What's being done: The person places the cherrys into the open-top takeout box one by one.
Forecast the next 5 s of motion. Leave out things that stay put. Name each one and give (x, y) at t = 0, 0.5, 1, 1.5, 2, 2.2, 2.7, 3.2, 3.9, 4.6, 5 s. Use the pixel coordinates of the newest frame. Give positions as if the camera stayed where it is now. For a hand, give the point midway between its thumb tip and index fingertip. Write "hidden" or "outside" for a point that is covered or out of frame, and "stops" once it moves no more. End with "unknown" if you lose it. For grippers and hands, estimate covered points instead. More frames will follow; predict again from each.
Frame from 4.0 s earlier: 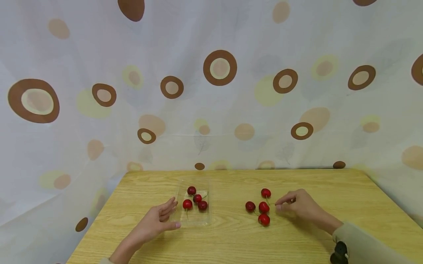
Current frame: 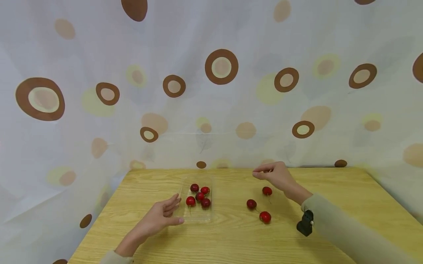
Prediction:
red cherry: (267, 191) (267, 191) (267, 191) (268, 190) (270, 189) (269, 188) (267, 187) (253, 183) (215, 181) (195, 193) (191, 195)
right hand: (256, 172) (274, 197) (271, 201) (280, 196) (283, 189) (281, 187) (279, 186) (266, 180) (231, 177) (209, 188) (205, 190)

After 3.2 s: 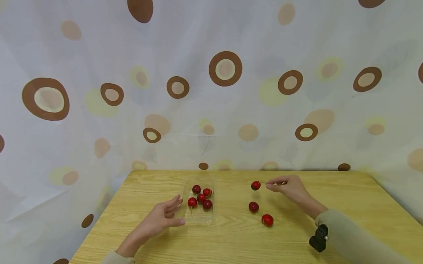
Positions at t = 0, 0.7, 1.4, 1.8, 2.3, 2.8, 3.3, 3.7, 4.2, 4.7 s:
red cherry: (256, 186) (218, 183) (198, 194) (193, 197) (192, 203) (196, 217) stops
bright red cherry: (267, 220) (267, 220) (267, 220) (267, 220) (267, 220) (267, 220) (267, 220) (266, 220) (263, 221) (279, 218)
right hand: (269, 183) (233, 179) (211, 190) (208, 192) (207, 190) (238, 180) (264, 208) (263, 217) (264, 216) (285, 212)

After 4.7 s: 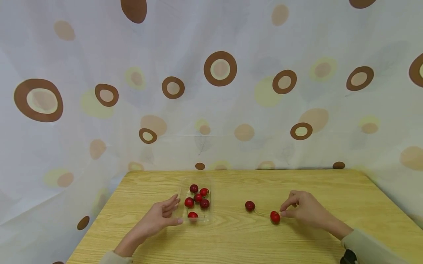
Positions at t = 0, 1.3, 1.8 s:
bright red cherry: (275, 217) (243, 198) (219, 192)
right hand: (280, 210) (253, 191) (230, 184)

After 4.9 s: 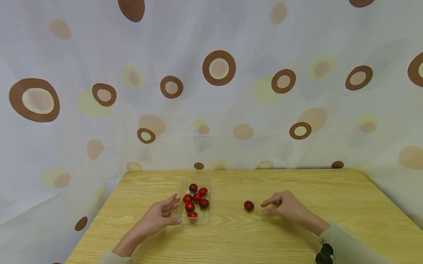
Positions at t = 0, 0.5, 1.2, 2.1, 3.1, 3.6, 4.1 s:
dark red cherry: (249, 205) (249, 205) (250, 202) (247, 199) (227, 196) (208, 190) (196, 195)
right hand: (263, 206) (264, 212) (266, 201) (262, 194) (240, 184) (222, 180) (211, 183)

